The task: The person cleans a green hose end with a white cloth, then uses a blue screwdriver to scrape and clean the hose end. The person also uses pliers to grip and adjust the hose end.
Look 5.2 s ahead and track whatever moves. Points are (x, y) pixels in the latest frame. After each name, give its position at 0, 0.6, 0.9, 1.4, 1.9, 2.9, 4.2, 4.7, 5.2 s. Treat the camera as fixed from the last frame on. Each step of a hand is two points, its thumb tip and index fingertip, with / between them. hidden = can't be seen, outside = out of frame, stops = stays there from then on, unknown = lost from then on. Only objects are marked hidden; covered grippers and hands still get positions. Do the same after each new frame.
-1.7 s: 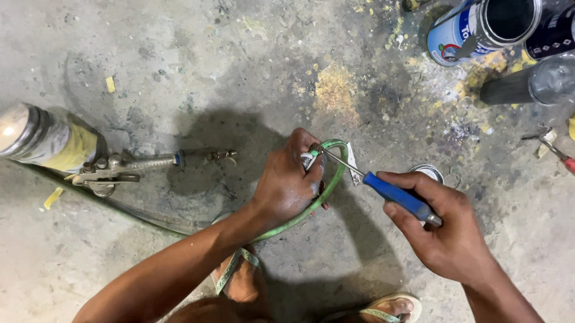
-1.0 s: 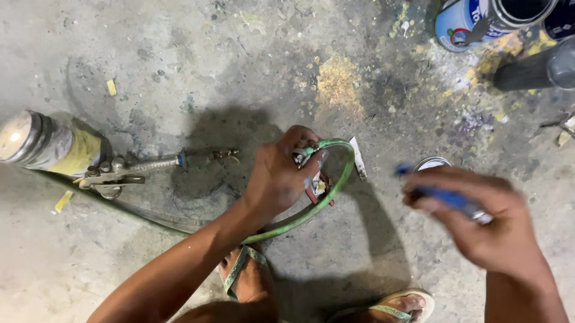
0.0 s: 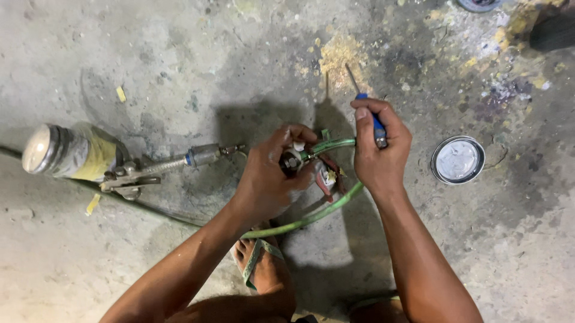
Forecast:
blue-handled screwdriver: (365, 103) (373, 98) (389, 89) (374, 189) (383, 178) (363, 118) (350, 123) (343, 131) (366, 106)
green hose with metal end fitting: (338, 204) (339, 200) (347, 192) (344, 182) (330, 175) (334, 197) stops
small white cloth: (298, 147) (297, 156) (296, 160) (308, 170) (311, 164) hidden (297, 171) (293, 175) (293, 147)
left hand: (315, 154)/(315, 134) (306, 152)/(305, 142) (288, 132)/(304, 132) (310, 135)/(319, 141) (311, 128)/(321, 136) (317, 160)/(320, 138) (290, 137)/(304, 138) (299, 143)/(296, 153) (302, 157)/(301, 130)
right hand: (364, 106)/(352, 104) (370, 101)/(358, 96) (372, 132)/(365, 107) (389, 210)/(373, 174) (400, 192)/(382, 167) (340, 132)/(347, 131) (333, 140)/(343, 139) (330, 138)/(335, 136) (347, 120)/(344, 125)

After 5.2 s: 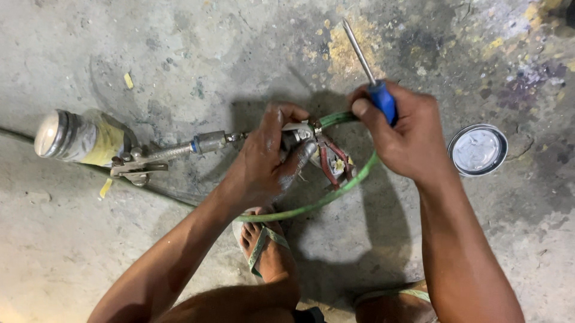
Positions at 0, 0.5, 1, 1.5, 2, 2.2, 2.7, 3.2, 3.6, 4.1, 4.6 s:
blue-handled screwdriver: (376, 89) (348, 113) (353, 136) (346, 148) (363, 160) (361, 160) (363, 159) (386, 116) (354, 114) (349, 111) (345, 112)
green hose with metal end fitting: (342, 190) (348, 195) (339, 198) (331, 201) (341, 182) (335, 180) (334, 179) (345, 180) (342, 196) (351, 202) (352, 206)
small white cloth: (296, 133) (310, 156) (333, 157) (321, 163) (312, 126) (308, 127) (310, 132) (289, 120) (287, 125) (280, 128) (282, 132)
left hand: (306, 143)/(305, 114) (314, 126)/(320, 124) (321, 124)/(339, 143) (313, 124)/(322, 143) (302, 94)/(312, 102) (307, 101)/(312, 107) (307, 107)/(310, 111) (322, 129)/(320, 110) (306, 141)/(307, 113) (283, 136)/(307, 113) (280, 144)/(299, 124)
right hand: (355, 104)/(352, 110) (330, 132)/(325, 126) (357, 145)/(332, 125) (325, 149)/(326, 142) (363, 176)/(361, 151) (367, 175)/(362, 145) (369, 167)/(357, 158) (364, 112)/(357, 90) (335, 122)/(332, 127) (331, 126)/(350, 147) (329, 127)/(349, 146)

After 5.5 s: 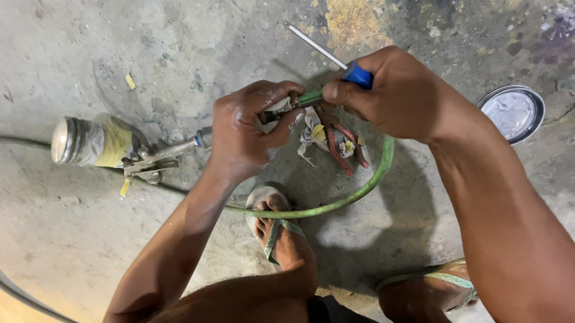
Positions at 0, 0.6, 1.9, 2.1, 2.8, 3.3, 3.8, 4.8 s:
blue-handled screwdriver: (349, 71) (358, 62) (370, 128) (364, 139) (370, 139) (352, 91) (386, 57) (354, 21)
green hose with metal end fitting: (361, 193) (362, 188) (332, 173) (321, 171) (322, 131) (323, 157) (343, 149) (341, 155)
small white cloth: (281, 107) (294, 123) (294, 156) (285, 156) (284, 153) (275, 133) (240, 111) (257, 112)
left hand: (302, 109)/(303, 90) (285, 106)/(293, 95) (295, 140)/(302, 147) (294, 144)/(306, 141) (315, 161)/(301, 137) (284, 130)/(285, 96) (235, 64)/(255, 70) (251, 56)/(280, 88)
right hand: (329, 92)/(360, 113) (339, 87)/(364, 110) (363, 118)/(334, 109) (361, 128)/(331, 110) (346, 127)/(331, 114) (336, 92)/(315, 74) (357, 59)/(358, 52) (322, 27)/(343, 17)

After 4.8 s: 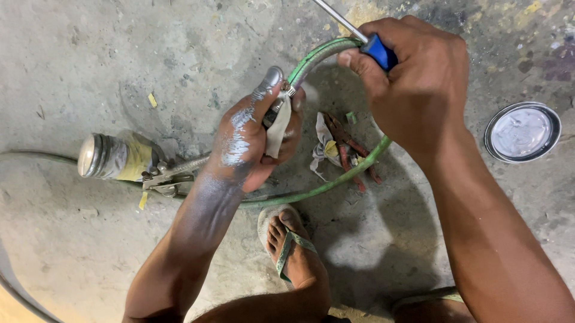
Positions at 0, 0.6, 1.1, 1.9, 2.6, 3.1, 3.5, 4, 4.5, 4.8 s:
blue-handled screwdriver: (369, 44) (394, 59) (468, 96) (385, 118) (377, 113) (360, 112) (365, 107) (365, 117) stops
green hose with metal end fitting: (358, 170) (350, 116) (329, 87) (316, 108) (361, 78) (355, 80) (358, 75) (355, 77) (342, 72) (342, 68)
small white cloth: (278, 128) (301, 138) (322, 182) (304, 147) (305, 73) (299, 78) (294, 86) (300, 95) (294, 86) (287, 91)
left hand: (274, 77)/(299, 106) (313, 135)/(321, 123) (323, 191)/(325, 166) (280, 134)/(298, 120) (306, 40)/(325, 62) (297, 32)/(307, 60) (292, 54)/(314, 42) (291, 64)/(309, 58) (288, 54)/(286, 95) (282, 57)/(303, 77)
right hand: (339, 50)/(359, 41) (376, 72)/(381, 44) (406, 105)/(436, 87) (347, 119)/(349, 112) (382, 131)/(383, 98) (365, 128)/(363, 95) (373, 119)/(369, 95) (370, 128)/(374, 103) (365, 125)/(374, 104) (363, 130)/(372, 111)

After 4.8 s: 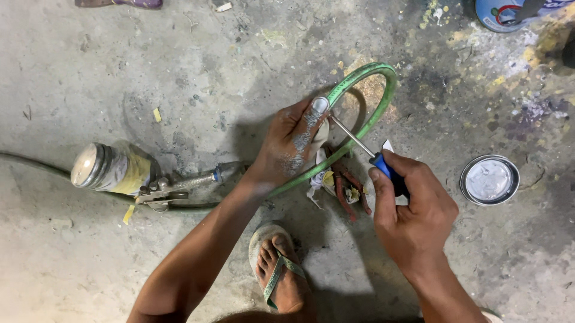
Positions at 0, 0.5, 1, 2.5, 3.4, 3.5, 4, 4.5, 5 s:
blue-handled screwdriver: (376, 160) (365, 169) (368, 165) (355, 166) (361, 185) (367, 178) (354, 171) (366, 189) (366, 195)
green hose with metal end fitting: (371, 123) (368, 127) (367, 127) (374, 129) (372, 136) (375, 133) (376, 132) (382, 132) (388, 131)
small white cloth: (321, 135) (315, 138) (311, 142) (308, 148) (312, 145) (312, 144) hidden hidden hidden
left hand: (322, 107)/(335, 124) (325, 127)/(329, 128) (311, 115)/(318, 141) (316, 141)/(315, 110) (319, 131)/(331, 133) (319, 134)/(331, 125) (328, 120)/(346, 117) (327, 122)/(344, 110) (333, 130)/(350, 110)
right hand: (378, 172)/(386, 157) (368, 185)/(369, 169) (368, 181)/(375, 161) (369, 187)/(366, 166) (366, 193)/(357, 191) (369, 200)/(371, 170) (372, 196)/(366, 170) (369, 196)/(354, 185) (376, 195)/(354, 176)

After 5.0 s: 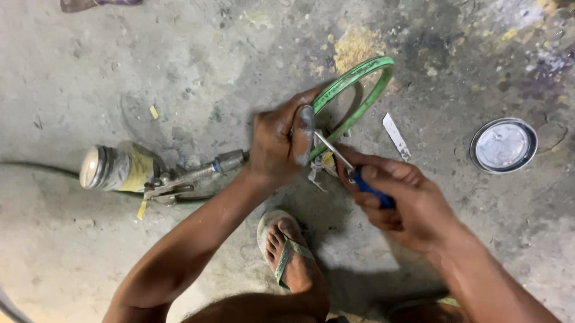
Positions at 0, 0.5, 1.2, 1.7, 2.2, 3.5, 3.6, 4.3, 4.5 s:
blue-handled screwdriver: (355, 174) (344, 153) (348, 153) (343, 156) (366, 166) (372, 160) (365, 159) (356, 164) (362, 166)
green hose with metal end fitting: (366, 105) (365, 107) (368, 106) (368, 111) (382, 104) (381, 106) (378, 104) (372, 109) (381, 106)
left hand: (305, 109)/(326, 86) (311, 108)/(331, 83) (315, 118)/(329, 89) (315, 116)/(329, 95) (314, 111)/(337, 93) (320, 102)/(338, 93) (322, 103)/(338, 91) (316, 110)/(328, 87) (314, 103)/(328, 86)
right hand: (364, 173)/(342, 155) (365, 181)/(350, 158) (368, 177)/(351, 161) (362, 189)/(351, 159) (366, 183)/(360, 157) (365, 176)/(358, 154) (367, 179)/(356, 155) (367, 174)/(350, 146) (366, 173)/(356, 146)

